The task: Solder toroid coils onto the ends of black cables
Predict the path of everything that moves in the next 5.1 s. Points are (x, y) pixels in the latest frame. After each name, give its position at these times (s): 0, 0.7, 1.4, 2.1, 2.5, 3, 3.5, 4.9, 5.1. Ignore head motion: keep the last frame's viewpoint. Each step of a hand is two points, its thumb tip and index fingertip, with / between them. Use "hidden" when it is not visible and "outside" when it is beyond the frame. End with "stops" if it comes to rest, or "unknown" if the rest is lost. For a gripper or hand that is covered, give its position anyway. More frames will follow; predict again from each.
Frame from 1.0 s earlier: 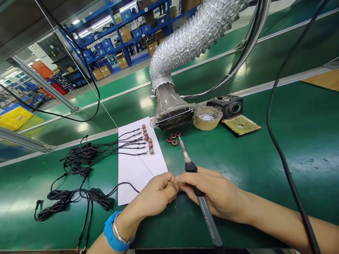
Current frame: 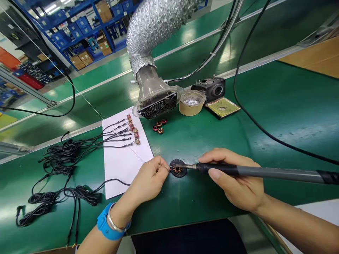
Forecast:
soldering iron: (249, 171) (246, 171) (242, 185) (244, 189) (242, 183) (190, 186) (193, 185) (273, 203) (272, 202)
bundled black cable: (88, 195) (90, 194) (91, 193) (92, 192) (92, 192) (90, 193) (91, 193) (98, 195) (99, 195)
left hand: (165, 167)/(166, 174) (165, 167)/(166, 174) (167, 166)/(166, 174) (168, 166)/(167, 174) (167, 168)/(168, 175) (169, 169)/(167, 178) (172, 168)/(172, 175) (173, 170)/(173, 180) (173, 170)/(173, 180)
right hand: (209, 165)/(203, 163) (207, 167)/(202, 165) (207, 179)/(198, 172) (211, 182)/(199, 173) (208, 172)/(199, 158) (176, 169)/(165, 168) (180, 172)/(168, 166) (228, 192)/(214, 182) (228, 193)/(214, 183)

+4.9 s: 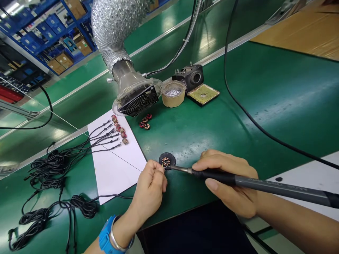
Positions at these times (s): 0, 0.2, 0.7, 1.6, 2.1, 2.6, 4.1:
soldering iron: (246, 183) (245, 182) (246, 187) (206, 171) (187, 172) (186, 176) (240, 169)
thin silver solder wire: (126, 161) (126, 161) (127, 161) (126, 159) (127, 158) (129, 156) (130, 155)
left hand: (161, 165)/(163, 175) (161, 166)/(162, 176) (161, 166)/(163, 175) (161, 162)/(160, 172) (161, 164)/(162, 175) (161, 162)/(163, 176) (167, 159)/(164, 166)
right hand: (209, 180)/(195, 172) (208, 181)/(194, 173) (210, 185)/(194, 176) (179, 160)/(171, 161) (167, 162)/(157, 165) (170, 167)/(159, 168) (207, 168)/(196, 160)

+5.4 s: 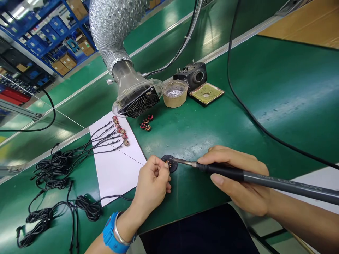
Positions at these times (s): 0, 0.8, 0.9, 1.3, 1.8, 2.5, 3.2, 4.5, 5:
soldering iron: (249, 178) (222, 126) (210, 147) (186, 171) (180, 163) (181, 166) (180, 163) (182, 159) (185, 161)
bundled black cable: (89, 208) (84, 210) (85, 210) (84, 211) (73, 219) (74, 216) stops
thin silver solder wire: (131, 157) (131, 157) (133, 156) (132, 157) (129, 157) (123, 157) (126, 156) (128, 152) (128, 152)
left hand: (167, 163)/(165, 170) (166, 171)/(162, 167) (165, 172)/(162, 162) (166, 172)/(165, 162) (151, 171)/(149, 170) (149, 173)/(154, 173) (151, 175)/(155, 176) (154, 175)/(158, 173) (152, 174)/(156, 171)
right hand: (213, 175)/(201, 165) (195, 118)/(187, 109) (187, 141)/(180, 138) (173, 167)/(166, 166) (168, 178)/(154, 157) (161, 166)/(153, 163) (161, 176)/(150, 160) (161, 174)/(151, 155) (159, 176)/(153, 158)

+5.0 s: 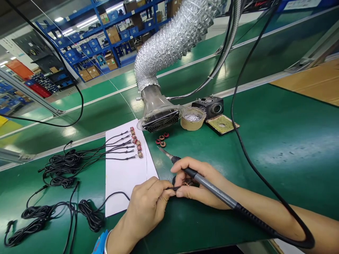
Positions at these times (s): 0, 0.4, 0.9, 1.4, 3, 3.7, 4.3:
soldering iron: (206, 183) (206, 183) (202, 182) (206, 185) hidden (142, 169) (141, 163)
copper-wound toroid coil: (187, 183) (185, 185) (182, 187) (184, 184) hidden hidden hidden
bundled black cable: (91, 215) (91, 216) (91, 215) (90, 216) (96, 200) (72, 178) (66, 182)
thin silver solder wire: (147, 162) (145, 163) (144, 162) (143, 163) (72, 160) (60, 149) hidden
left hand: (169, 189)/(172, 188) (168, 189)/(169, 189) (166, 189)/(170, 191) (166, 190)/(169, 193) (62, 223)/(72, 210) (63, 180)/(69, 169) (126, 162)/(128, 159)
right hand: (177, 194)/(172, 174) (178, 187)/(171, 170) (181, 199)/(170, 171) (180, 191)/(174, 172) unknown

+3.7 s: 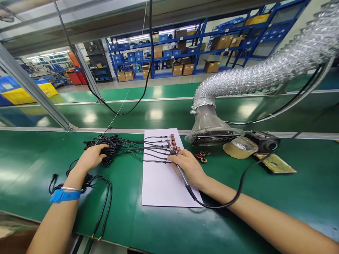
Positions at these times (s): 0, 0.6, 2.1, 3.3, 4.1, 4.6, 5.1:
soldering iron: (181, 171) (182, 166) (181, 169) (250, 200) (252, 212) (272, 213) (267, 217)
copper-wound toroid coil: (203, 160) (203, 160) (203, 160) (224, 189) (222, 205) (225, 201) (229, 200)
thin silver solder wire: (109, 127) hidden hidden (194, 171) (192, 176) (196, 177) (194, 175)
left hand: (103, 153)/(108, 147) (163, 160)/(164, 158) (163, 163)/(163, 163) (215, 200)/(216, 195) (219, 210)/(221, 199) (229, 204)/(220, 206) (223, 202)/(221, 209)
right hand: (175, 162)/(169, 161) (179, 160)/(171, 154) (177, 162)/(170, 159) (228, 191)/(234, 187) (236, 206)/(235, 201) (251, 206)/(254, 201) (255, 209)/(252, 210)

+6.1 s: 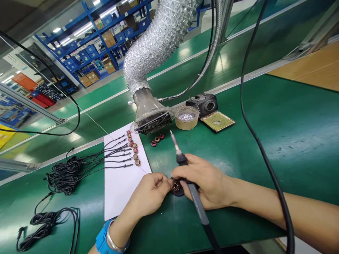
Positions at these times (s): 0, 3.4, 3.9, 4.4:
soldering iron: (192, 188) hidden hidden (197, 183)
bundled black cable: (43, 218) (75, 224) (66, 224) (66, 224)
bundled black cable: (37, 235) (37, 235) outside outside
thin silver solder wire: (143, 170) (79, 161) (86, 170) (95, 182)
left hand: (172, 182)/(167, 193) (87, 194)/(84, 196) outside (109, 219)/(109, 206)

